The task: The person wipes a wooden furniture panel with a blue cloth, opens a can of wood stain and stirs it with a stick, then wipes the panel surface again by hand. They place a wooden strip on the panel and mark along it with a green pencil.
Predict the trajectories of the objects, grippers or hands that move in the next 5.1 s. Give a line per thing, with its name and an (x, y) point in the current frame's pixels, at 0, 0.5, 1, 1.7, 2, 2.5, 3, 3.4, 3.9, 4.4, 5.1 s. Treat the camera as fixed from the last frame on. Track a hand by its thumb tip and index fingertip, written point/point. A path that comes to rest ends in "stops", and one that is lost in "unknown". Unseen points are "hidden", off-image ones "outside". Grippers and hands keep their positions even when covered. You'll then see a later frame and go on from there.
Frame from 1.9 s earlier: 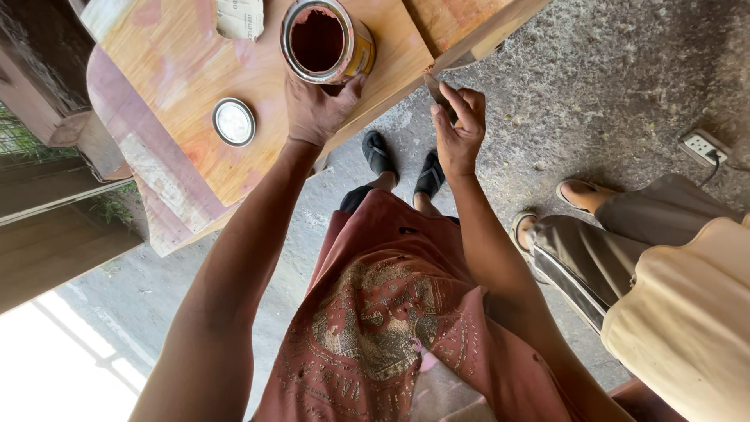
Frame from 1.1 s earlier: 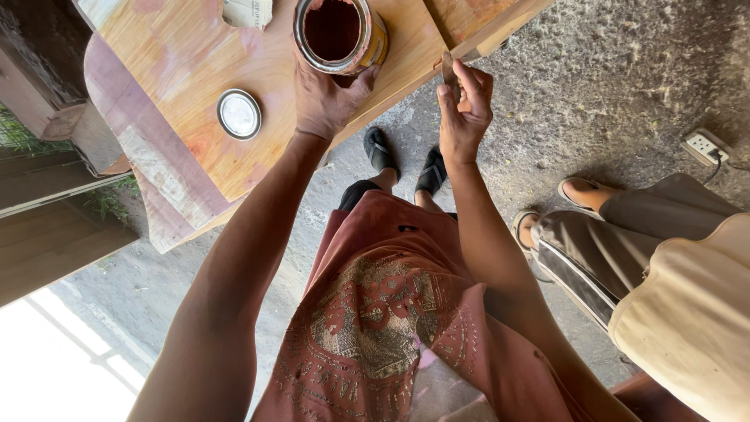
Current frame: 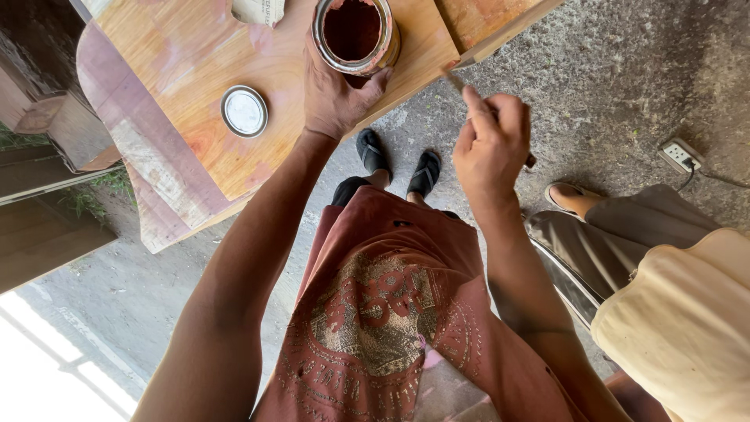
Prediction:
small knife with dark handle: (480, 105) (472, 96) (452, 86) (459, 102) (489, 101) (489, 104) (430, 100) (483, 79) (464, 87) (491, 99) (490, 93)
right hand: (472, 113)/(470, 85) (468, 108)/(471, 84) (440, 98)/(459, 77) (457, 111)/(462, 89) (490, 116)/(488, 88) (473, 114)/(473, 85) (444, 114)/(440, 101) (482, 92)/(478, 82) (462, 99)/(466, 76) (484, 109)/(480, 83) (470, 105)/(466, 80)

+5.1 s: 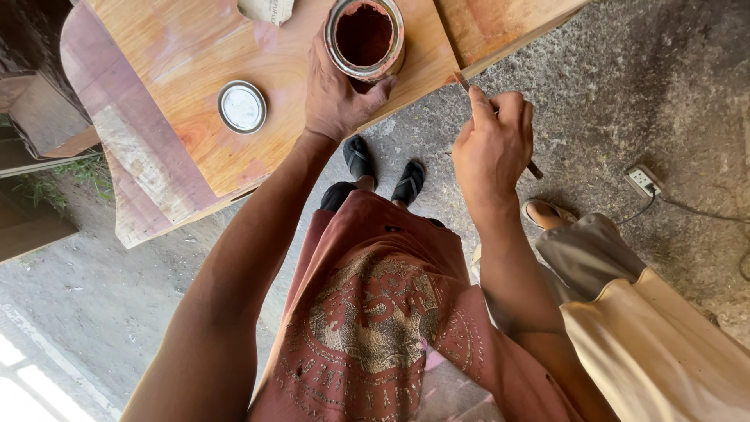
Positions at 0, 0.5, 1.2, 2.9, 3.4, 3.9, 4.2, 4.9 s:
yellow-labelled can of wood stain: (364, 40) (374, 35) (384, 23) hidden hidden hidden hidden hidden
small knife with dark handle: (486, 108) (478, 41) (423, 24) outside hidden hidden hidden hidden
small piece of pale sandpaper: (266, 11) (266, 11) (266, 11) (266, 11) (266, 11) (266, 11) outside (291, 137)
rectangular light wooden panel: (264, 59) (264, 59) (264, 59) (264, 59) (264, 59) (264, 59) outside (289, 16)
left hand: (391, 81)/(341, 14) (396, 79)/(342, 11) (410, 65)/outside unknown
right hand: (466, 117)/(464, 93) (484, 52)/(475, 34) (450, 35)/(417, 15) outside unknown

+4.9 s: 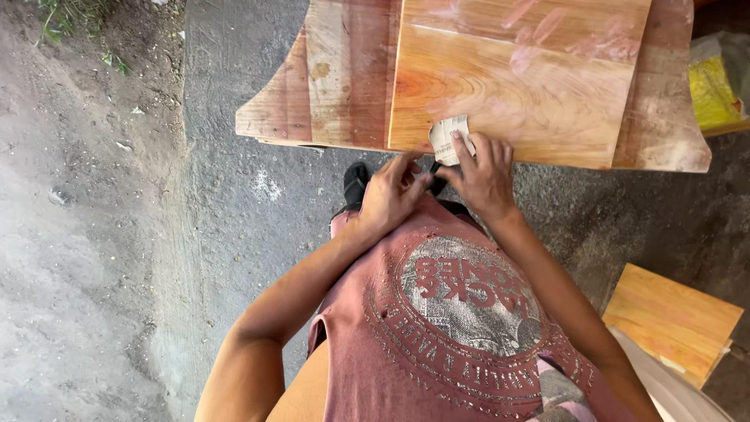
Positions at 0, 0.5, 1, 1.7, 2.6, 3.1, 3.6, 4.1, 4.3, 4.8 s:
small piece of pale sandpaper: (450, 140) (466, 165) (522, 145) hidden hidden hidden hidden hidden hidden (484, 182)
rectangular light wooden panel: (516, 64) (516, 64) (514, 99) (472, 124) (456, 143) (458, 137) (453, 131) (439, 133) (450, 126) (451, 125)
left hand: (425, 176)/(418, 153) (449, 151)/(448, 129) (403, 134)/(374, 131) (465, 121)/(464, 69) (464, 122)/(457, 79) (464, 124)/(457, 81) (463, 121)/(459, 76) (456, 117)/(448, 75) (463, 118)/(459, 69) (462, 120)/(459, 69)
right hand: (446, 171)/(461, 138) (463, 169)/(458, 147) (508, 148)/(511, 131) (467, 190)/(471, 179) (431, 191)/(426, 186) (414, 200)/(426, 182) (455, 205)/(465, 194) (370, 202)/(377, 187) (387, 221)/(401, 207) (426, 189)/(435, 173)

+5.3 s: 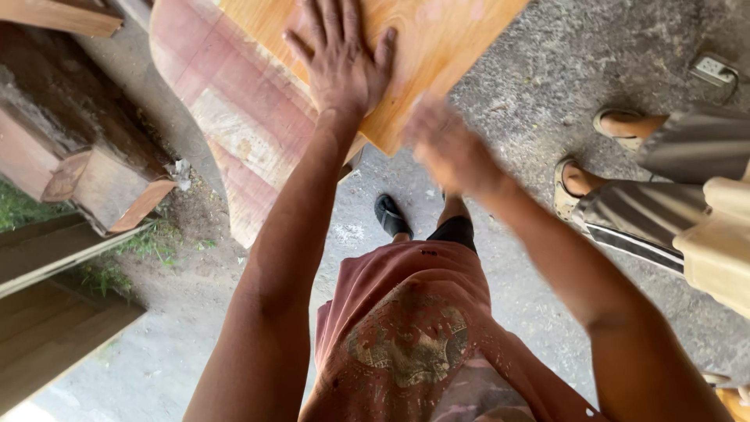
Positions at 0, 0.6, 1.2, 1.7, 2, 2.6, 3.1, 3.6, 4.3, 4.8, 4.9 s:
small piece of pale sandpaper: (422, 110) hidden hidden outside outside outside outside hidden hidden hidden hidden
rectangular light wooden panel: (393, 35) outside outside outside outside outside outside outside outside outside outside
left hand: (390, 30)/outside (390, 26)/outside (392, 28)/outside (391, 24)/outside (388, 29)/outside (388, 27)/outside (388, 24)/outside (397, 85)/(327, 69) (380, 129)/(334, 95) (325, 78)/(315, 85) (322, 72)/(311, 84)
right hand: (435, 123)/(423, 102) outside outside outside outside outside outside outside (389, 113)/(366, 105) (445, 99)/(420, 94) (484, 25)/(459, 27)

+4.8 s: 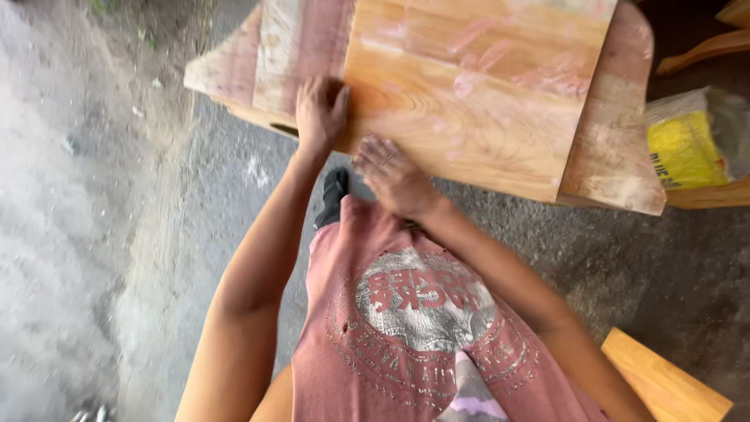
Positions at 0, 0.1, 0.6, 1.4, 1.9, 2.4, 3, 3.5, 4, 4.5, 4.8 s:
small piece of pale sandpaper: hidden hidden hidden (404, 107) (389, 108) (437, 110) (647, 224) (453, 26) (405, 11) outside outside
rectangular light wooden panel: (475, 76) (472, 84) (473, 86) (472, 84) hidden hidden (525, 95) (595, 63) (599, 41) (602, 17) (619, 14)
right hand: (387, 181)/(380, 161) (443, 177)/(434, 161) (455, 162)/(447, 143) (421, 141)/(411, 124) (403, 138)/(395, 123) (439, 137)/(433, 120) (613, 236)/(643, 203) (441, 96)/(463, 51) (518, 85)/(533, 41) (658, 37)/outside (617, 17)/outside

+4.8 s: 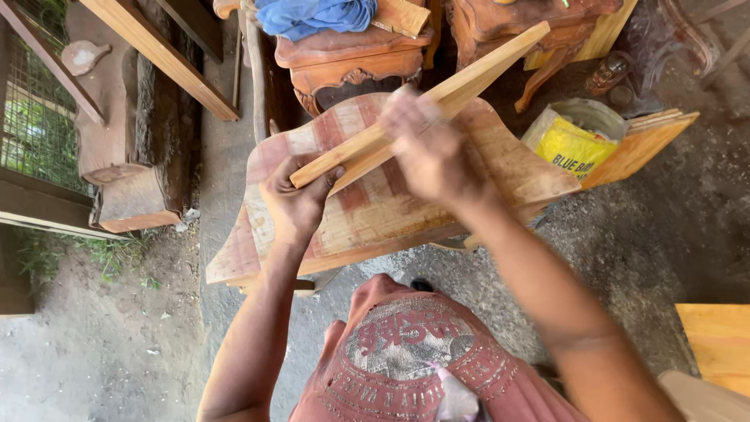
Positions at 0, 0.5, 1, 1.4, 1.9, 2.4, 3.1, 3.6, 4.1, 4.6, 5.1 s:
small piece of pale sandpaper: (402, 98) (534, 32) (541, 22) (459, 56) (391, 98) (299, 157) (408, 91) (482, 34) (438, 62) (391, 111) (486, 24)
rectangular light wooden panel: (428, 110) (412, 118) (420, 112) (422, 111) (428, 102) (428, 105) (416, 107) (416, 104) (425, 92) (432, 78) (424, 91)
left hand: (338, 168)/(326, 160) (336, 169)/(324, 161) (339, 167)/(326, 162) (346, 171)/(331, 167) (352, 169)/(336, 163) (349, 168)/(333, 161) (340, 164)/(327, 160) (349, 162)/(333, 161) (359, 159)/(345, 157) (364, 150)/(348, 151) (358, 151)/(345, 153)
right hand: (423, 112)/(415, 101) (504, 48)/(498, 33) (529, 45)/(530, 19) (418, 104)/(415, 96) (372, 145)/(360, 124) (340, 181)/(328, 159) (424, 112)/(418, 90) (479, 60)/(467, 56) (447, 78)/(434, 83) (417, 101)/(409, 98) (472, 55)/(452, 56)

